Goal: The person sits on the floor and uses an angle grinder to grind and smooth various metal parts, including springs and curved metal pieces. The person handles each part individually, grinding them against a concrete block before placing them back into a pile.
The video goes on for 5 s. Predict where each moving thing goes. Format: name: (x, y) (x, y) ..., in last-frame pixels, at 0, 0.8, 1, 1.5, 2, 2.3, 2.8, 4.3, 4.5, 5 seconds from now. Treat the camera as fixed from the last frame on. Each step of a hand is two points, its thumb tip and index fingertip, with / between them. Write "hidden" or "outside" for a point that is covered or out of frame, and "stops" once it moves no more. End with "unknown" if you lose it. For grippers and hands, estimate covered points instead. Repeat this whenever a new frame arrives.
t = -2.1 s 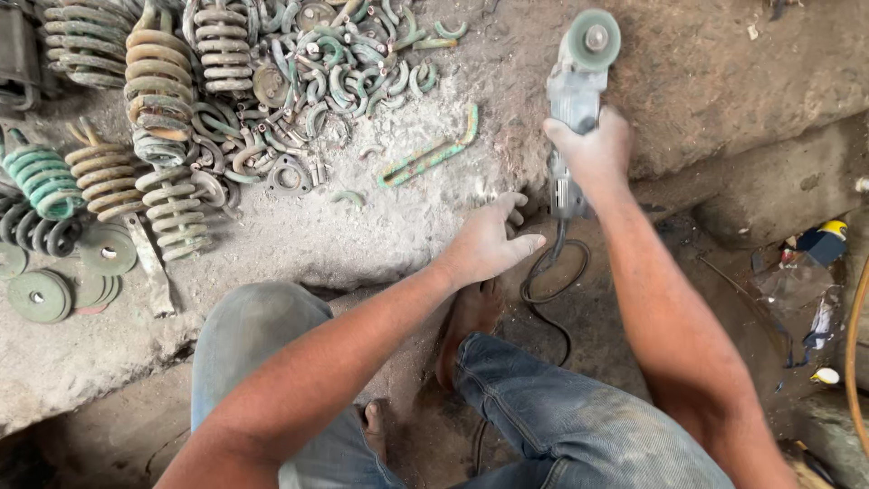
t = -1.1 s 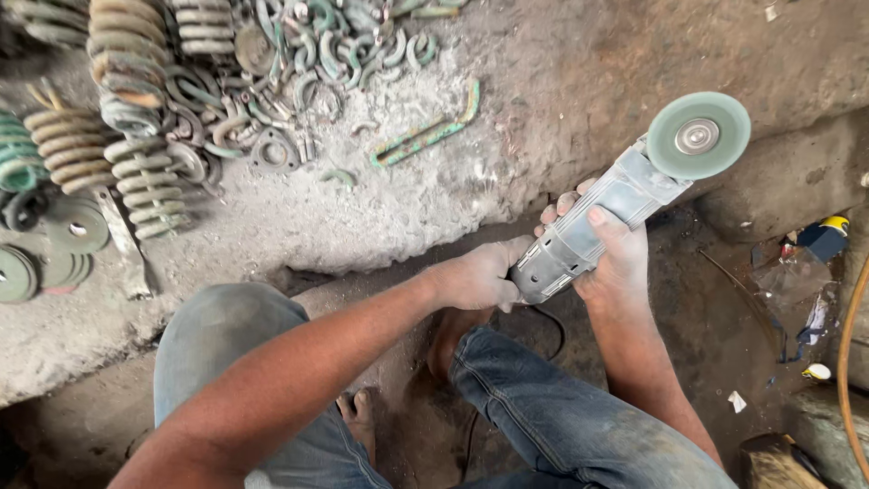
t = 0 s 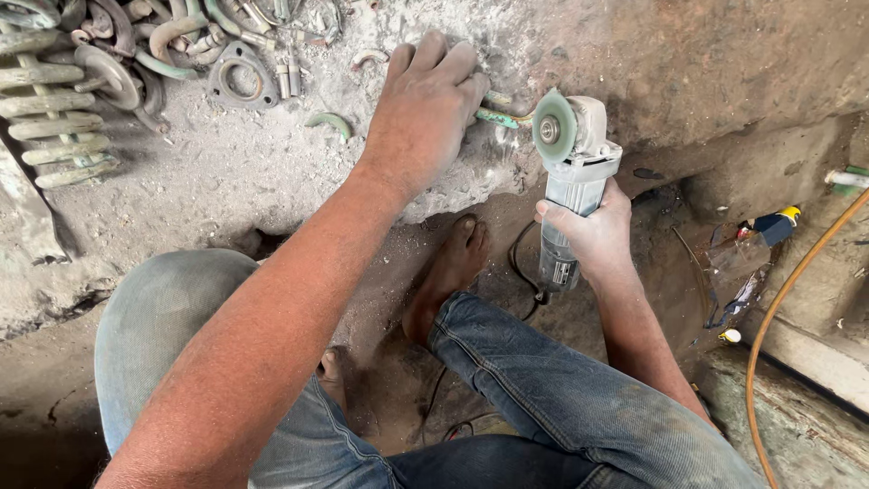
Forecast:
grey angle grinder with green disc: (576, 183) (571, 177) (570, 178) (570, 176) (572, 180) (571, 179) (570, 182) (570, 135) stops
bent green corroded metal tube: (489, 111) (486, 109) (486, 110) (486, 110) (486, 110) (485, 110) (485, 111) (493, 73) stops
left hand: (475, 117)/(471, 89) (473, 113)/(473, 91) (472, 121)/(472, 94) (478, 125)/(475, 90) (479, 125)/(477, 93) (478, 116)/(475, 96) (480, 126)/(477, 101) (450, 110)/(456, 84) stops
right hand: (544, 204)/(564, 175) (540, 199)/(562, 170) (540, 201)/(564, 171) (539, 198)/(563, 171) (541, 201)/(566, 172) (541, 200)/(566, 169) (540, 202)/(566, 171) (540, 152)/(557, 121) stops

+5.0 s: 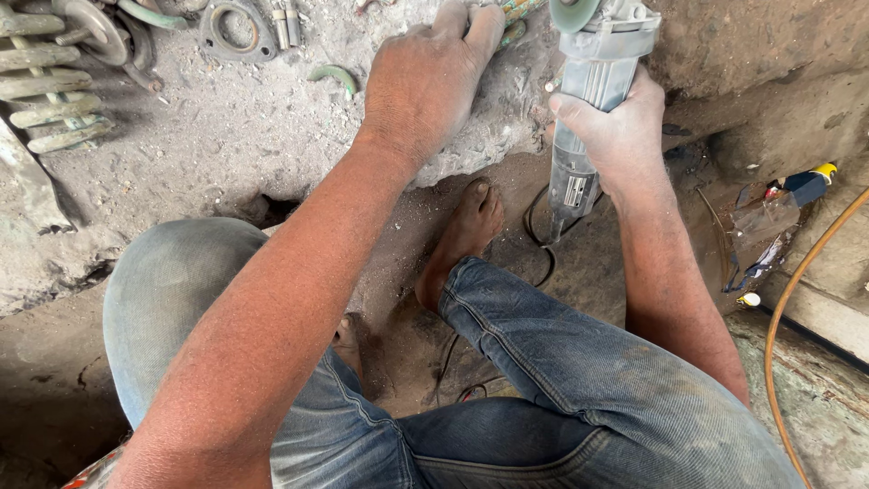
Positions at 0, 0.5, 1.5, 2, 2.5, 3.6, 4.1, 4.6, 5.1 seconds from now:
grey angle grinder with green disc: (595, 82) (593, 89) (590, 91) (589, 94) (656, 126) (636, 143) (612, 138) (582, 124) (579, 124)
bent green corroded metal tube: (511, 16) (510, 19) (508, 27) (508, 29) hidden outside outside (504, 32) (513, 37)
left hand: (463, 59)/(476, 19) (462, 55)/outside (470, 51)/(487, 1) (468, 41)/(483, 5) unknown
right hand: (561, 100)/(580, 66) (559, 110)/(577, 74) (557, 112)/(574, 77) (558, 115)/(580, 76) (635, 128)/(630, 119) (611, 146)/(621, 124) (583, 149)/(599, 121) (549, 142)/(569, 113) (545, 141)/(571, 114)

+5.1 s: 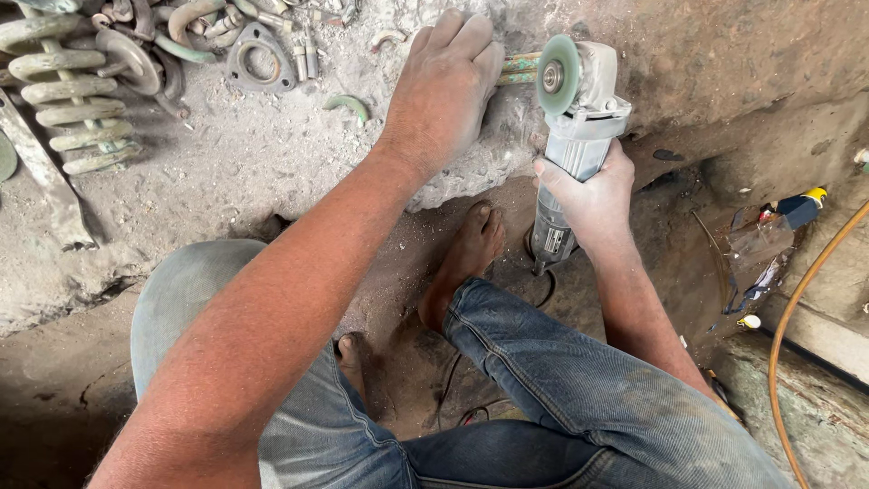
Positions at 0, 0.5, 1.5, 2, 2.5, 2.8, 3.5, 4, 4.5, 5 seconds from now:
grey angle grinder with green disc: (576, 149) (577, 146) (578, 145) (592, 151) (642, 163) (646, 165) (606, 158) (611, 159) (603, 161) (595, 159)
bent green corroded metal tube: (512, 69) (513, 71) (516, 74) (513, 69) (450, 32) (505, 46) (478, 47) (496, 37) (494, 46) (499, 62)
left hand: (490, 77)/(486, 72) (489, 82)/(491, 67) (490, 88)/(495, 62) (487, 75)/(485, 61) (478, 7)/(460, 11) (469, 63)/(472, 64) (461, 80)/(455, 40) (504, 47)/(501, 38) (470, 75)/(476, 30) (490, 96)/(482, 49)
right hand: (544, 165)/(568, 139) (544, 164)/(566, 139) (542, 164)/(565, 134) (558, 168)/(573, 140) (612, 168)/(619, 155) (619, 170)/(623, 156) (576, 166)/(590, 141) (580, 167)/(592, 146) (570, 168)/(583, 147) (563, 167)/(577, 145)

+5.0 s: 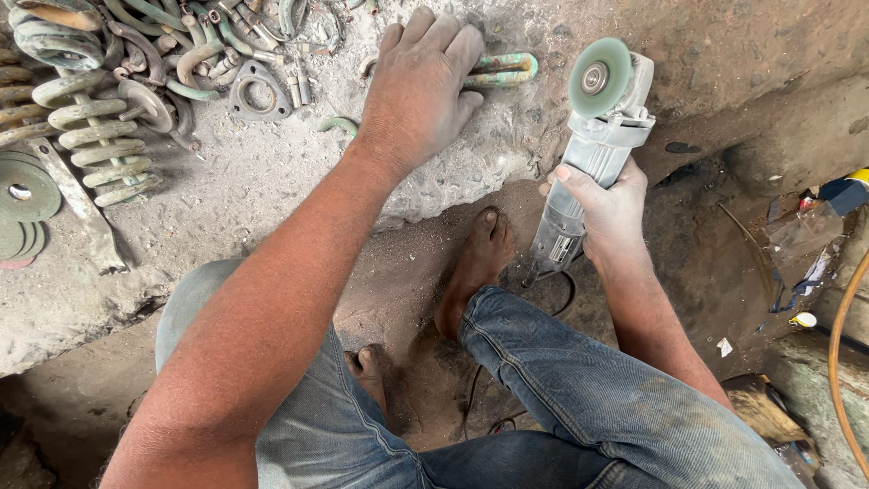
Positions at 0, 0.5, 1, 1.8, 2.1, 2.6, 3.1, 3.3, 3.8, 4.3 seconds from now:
grey angle grinder with green disc: (595, 156) (593, 157) (567, 168) (572, 162) (573, 163) (573, 162) (579, 162) (579, 172) (580, 160) (581, 159)
bent green corroded metal tube: (486, 71) (501, 92) (496, 85) (504, 91) (506, 91) (506, 91) (506, 80) (507, 86) (511, 87) (515, 90)
left hand: (481, 105)/(467, 61) (478, 91)/(486, 68) (475, 83)/(475, 78) (480, 91)/(482, 79) (485, 90)/(483, 82) (484, 90)/(483, 82) (484, 87)/(483, 82) (485, 89)/(484, 77) (490, 86)/(485, 81) (498, 85)/(490, 84)
right hand: (562, 167)/(576, 144) (562, 167)/(575, 143) (535, 184)/(555, 157) (540, 179)/(561, 151) (540, 180)/(560, 151) (542, 181)/(561, 153) (542, 183)/(570, 150) (548, 187)/(564, 161) (549, 176)/(565, 150) (553, 176)/(570, 146)

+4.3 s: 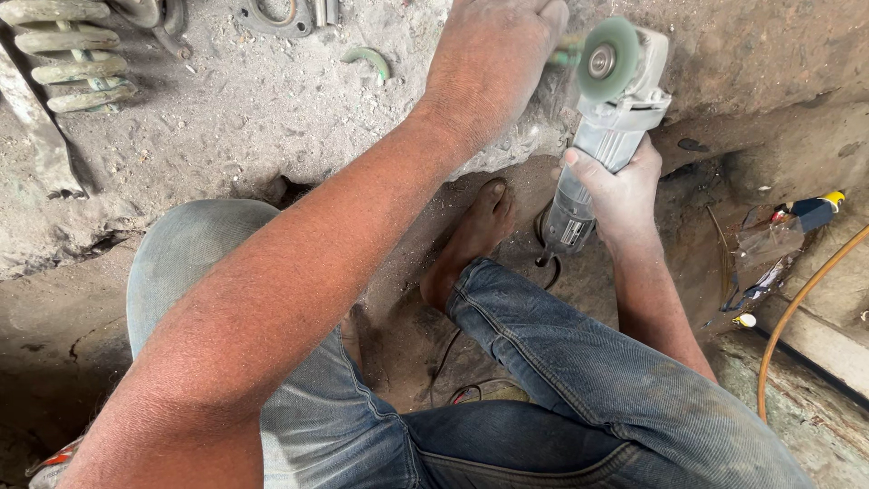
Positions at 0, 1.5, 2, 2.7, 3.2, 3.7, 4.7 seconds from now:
grey angle grinder with green disc: (607, 139) (603, 144) (600, 149) (639, 146) (622, 143) (595, 126) (620, 130)
bent green corroded metal tube: (565, 50) (564, 59) (565, 53) (557, 53) (546, 28) (549, 28) (566, 26)
left hand: (547, 40)/(539, 39) (540, 45)/(539, 37) (529, 47)/(535, 34) (522, 48)/(519, 38) (504, 23)/(507, 16) (525, 31)/(518, 22) (526, 33)/(532, 14)
right hand: (576, 153)/(596, 123) (569, 160)/(588, 131) (567, 161)/(592, 134) (607, 155)/(617, 133) (590, 156)/(603, 129) (561, 145)/(584, 116) (587, 143)/(604, 119)

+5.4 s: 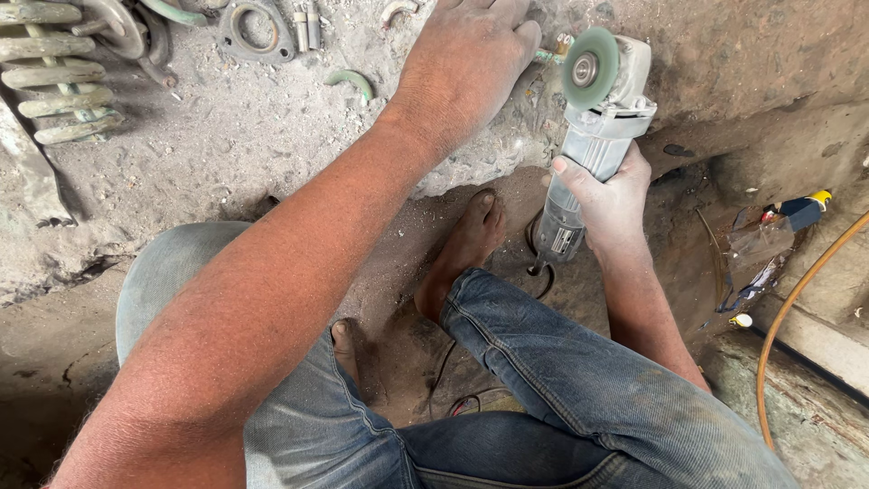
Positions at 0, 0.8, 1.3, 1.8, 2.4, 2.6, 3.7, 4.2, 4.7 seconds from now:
grey angle grinder with green disc: (595, 145) (593, 141) (594, 136) (594, 137) (610, 140) (610, 146) (606, 123) (609, 118) (609, 115)
bent green corroded metal tube: (543, 54) (552, 44) (550, 43) (550, 48) (548, 23) (548, 26) (548, 39) stops
left hand: (512, 57)/(514, 40) (514, 65)/(519, 44) (518, 58)/(520, 41) (522, 53)/(521, 39) (517, 29)/(519, 21) unknown
right hand: (562, 161)/(583, 133) (559, 159)/(580, 130) (558, 158)/(579, 129) (558, 155)/(576, 126) (578, 157)/(584, 136) (578, 158)/(586, 140) (577, 141)/(591, 113) stops

